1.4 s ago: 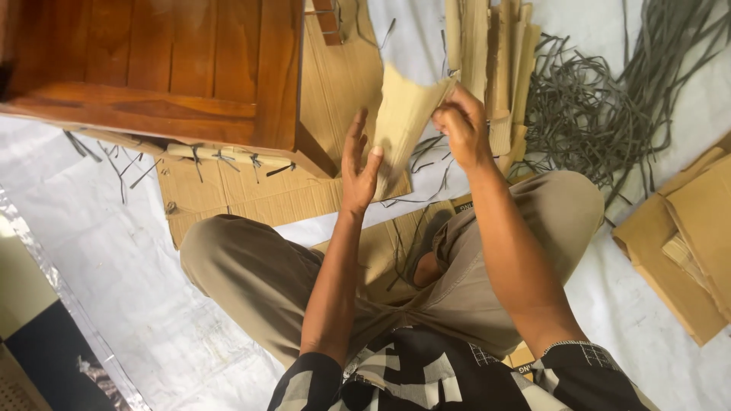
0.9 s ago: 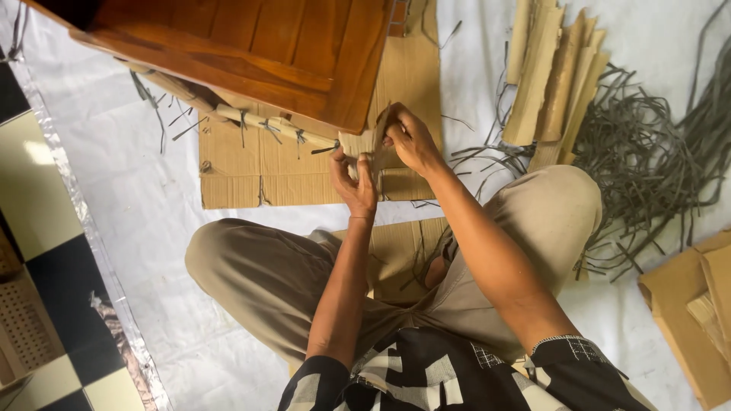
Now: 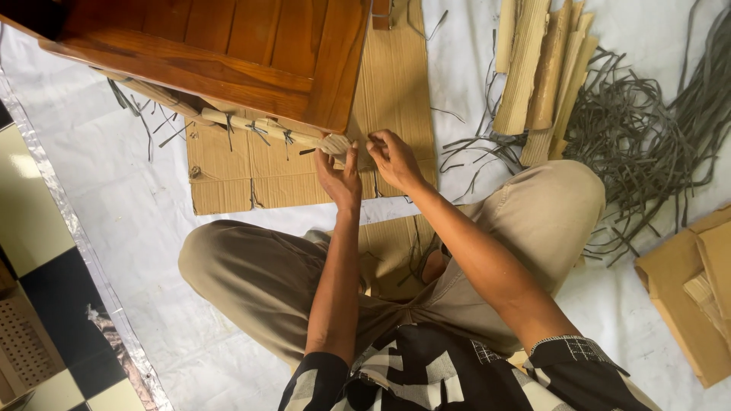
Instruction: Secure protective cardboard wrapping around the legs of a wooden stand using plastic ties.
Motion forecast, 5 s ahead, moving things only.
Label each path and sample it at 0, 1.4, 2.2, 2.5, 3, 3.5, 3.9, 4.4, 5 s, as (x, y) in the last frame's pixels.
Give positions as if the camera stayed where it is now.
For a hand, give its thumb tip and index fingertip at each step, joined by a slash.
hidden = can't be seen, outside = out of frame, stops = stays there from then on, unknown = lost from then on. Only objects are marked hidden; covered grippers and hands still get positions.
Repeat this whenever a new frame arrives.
corrugated cardboard wrapping piece: (336, 147) (356, 144) (356, 144) (356, 144) (356, 144) (347, 141) (337, 136) stops
gray plastic tie: hidden (505, 163) (430, 173) (424, 194) (407, 120) (373, 138) (381, 128) (372, 138) (406, 99)
left hand: (359, 142)/(323, 132) (416, 216)/(409, 207) (431, 170)/(433, 172) (424, 175)/(426, 183) (376, 162)/(365, 162) (368, 143)/(322, 130) (359, 135)/(327, 112) (365, 136)/(328, 108) (369, 130)/(333, 107)
right hand: (368, 145)/(370, 138) (500, 184)/(504, 176) (441, 181)/(439, 179) (427, 171)/(425, 163) (402, 124)/(399, 124) (364, 149)/(362, 119) (384, 122)/(372, 119) (357, 145)/(362, 119) (411, 104)/(402, 107)

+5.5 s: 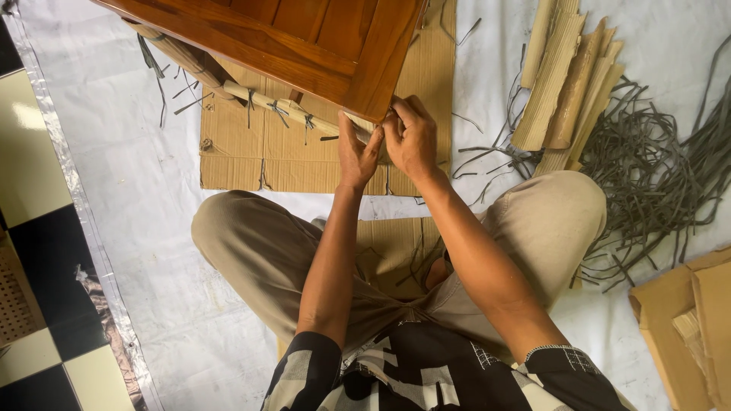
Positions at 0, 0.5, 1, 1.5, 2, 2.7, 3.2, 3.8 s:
corrugated cardboard wrapping piece: (362, 128) (365, 141) (364, 142) (367, 143) (364, 144) (364, 127) stops
gray plastic tie: (391, 114) (346, 118) (343, 116) (348, 126) (346, 123) (370, 130) (370, 136) (360, 133)
left hand: (386, 127)/(358, 100) (356, 123)/(339, 89) (337, 103)/(340, 107) (341, 135)/(346, 136) (327, 138)/(334, 137) (357, 136)/(364, 135) (370, 141)/(372, 142) (371, 142)/(372, 147)
right hand: (390, 112)/(383, 106) (354, 126)/(379, 113) (356, 123)/(378, 111) (356, 125)/(377, 105) (356, 120)/(380, 101) (384, 138)/(381, 123) (379, 155)/(372, 162) (365, 134)/(365, 129)

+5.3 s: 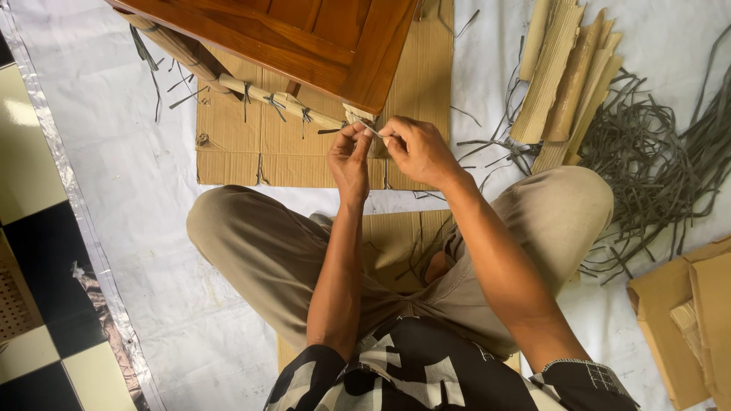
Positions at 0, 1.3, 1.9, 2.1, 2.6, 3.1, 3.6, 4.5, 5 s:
left hand: (370, 131)/(364, 123) (380, 135)/(378, 130) (368, 125)/(371, 133) (342, 126)/(367, 125) (365, 126)/(366, 128) (374, 138)/(369, 133) (360, 126)/(357, 130) (366, 140)/(372, 124) (386, 135)/(386, 129)
right hand: (391, 142)/(388, 141) (391, 137)/(383, 128) (383, 132)/(379, 131) (382, 131)/(381, 132) (378, 129)/(375, 126) (382, 135)/(377, 129) (396, 111)/(399, 112) (398, 107)/(407, 112) (381, 139)/(380, 143)

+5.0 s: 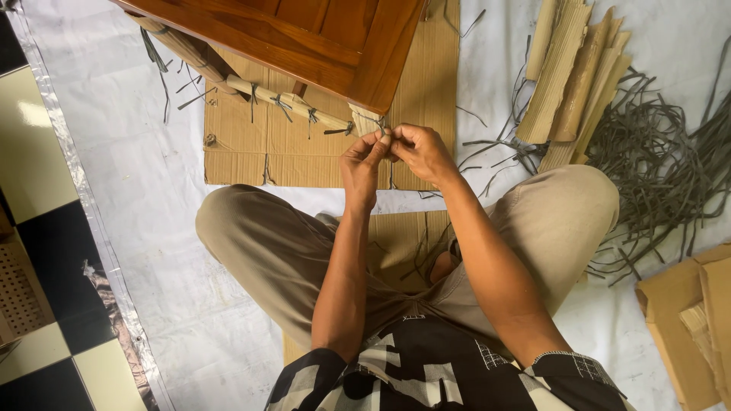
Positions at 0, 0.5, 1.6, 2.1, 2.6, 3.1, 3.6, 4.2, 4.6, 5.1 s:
left hand: (389, 137)/(389, 132) (387, 143)/(386, 138) (371, 138)/(372, 138) (367, 136)/(370, 137) (351, 125)/(373, 126) (376, 126)/(377, 127) (377, 128)/(379, 126) (379, 135)/(372, 123) (372, 130)/(371, 126) (377, 130)/(378, 132)
right hand: (384, 141)/(383, 145) (382, 134)/(388, 127) (389, 129)/(386, 127) (386, 129)/(384, 127) (382, 128)/(381, 125) (384, 127)/(382, 125) (387, 126)/(379, 122) (387, 131)/(379, 125) (388, 123)/(387, 117) (394, 115)/(405, 112)

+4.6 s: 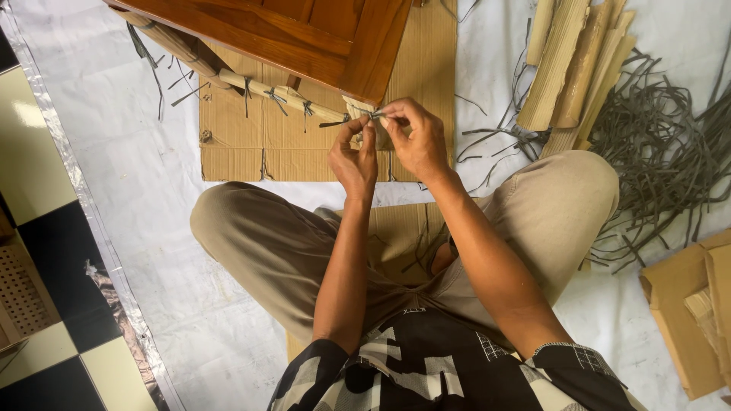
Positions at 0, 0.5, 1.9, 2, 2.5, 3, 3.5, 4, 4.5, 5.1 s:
left hand: (369, 124)/(368, 120) (374, 124)/(375, 126) (375, 116)/(379, 112) (376, 116)/(380, 113) (400, 132)/(400, 135) (428, 206)/(422, 204) (449, 213)/(445, 211) (441, 217)/(437, 217) stops
right hand: (384, 117)/(384, 111) (391, 109)/(402, 106) (387, 124)/(386, 124) (388, 124)/(389, 124) (417, 145)/(416, 145) (468, 174)/(465, 171) (558, 159)/(554, 160) (631, 159)/(651, 162) (627, 135)/(686, 140) (678, 130)/(677, 139)

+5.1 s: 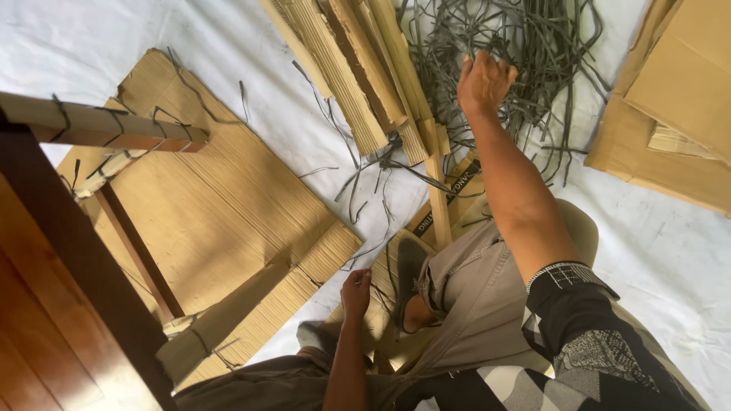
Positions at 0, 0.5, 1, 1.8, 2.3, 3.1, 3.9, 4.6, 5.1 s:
handful of gray plastic ties: (477, 57) (361, 136) (359, 185) (365, 180) stops
gray plastic tie: hidden hidden hidden (301, 202) (226, 245) (210, 270) (221, 317) (237, 318) (230, 314)
left hand: (368, 274)/(368, 274) (362, 275)/(360, 271) (353, 275)/(352, 270) (329, 279)/(330, 274) (190, 338)/(202, 327) (190, 318)/(195, 313) (200, 321)/(208, 321) (233, 306)/(238, 301) (232, 311)/(234, 308)
right hand: (470, 58)/(477, 64) (364, 157)/(369, 156) (363, 210)/(366, 193) (308, 230)/(306, 218) (240, 244)/(238, 239) (214, 268)/(217, 266) (230, 311)/(234, 313) (233, 333)/(235, 334) (239, 323)/(236, 312)

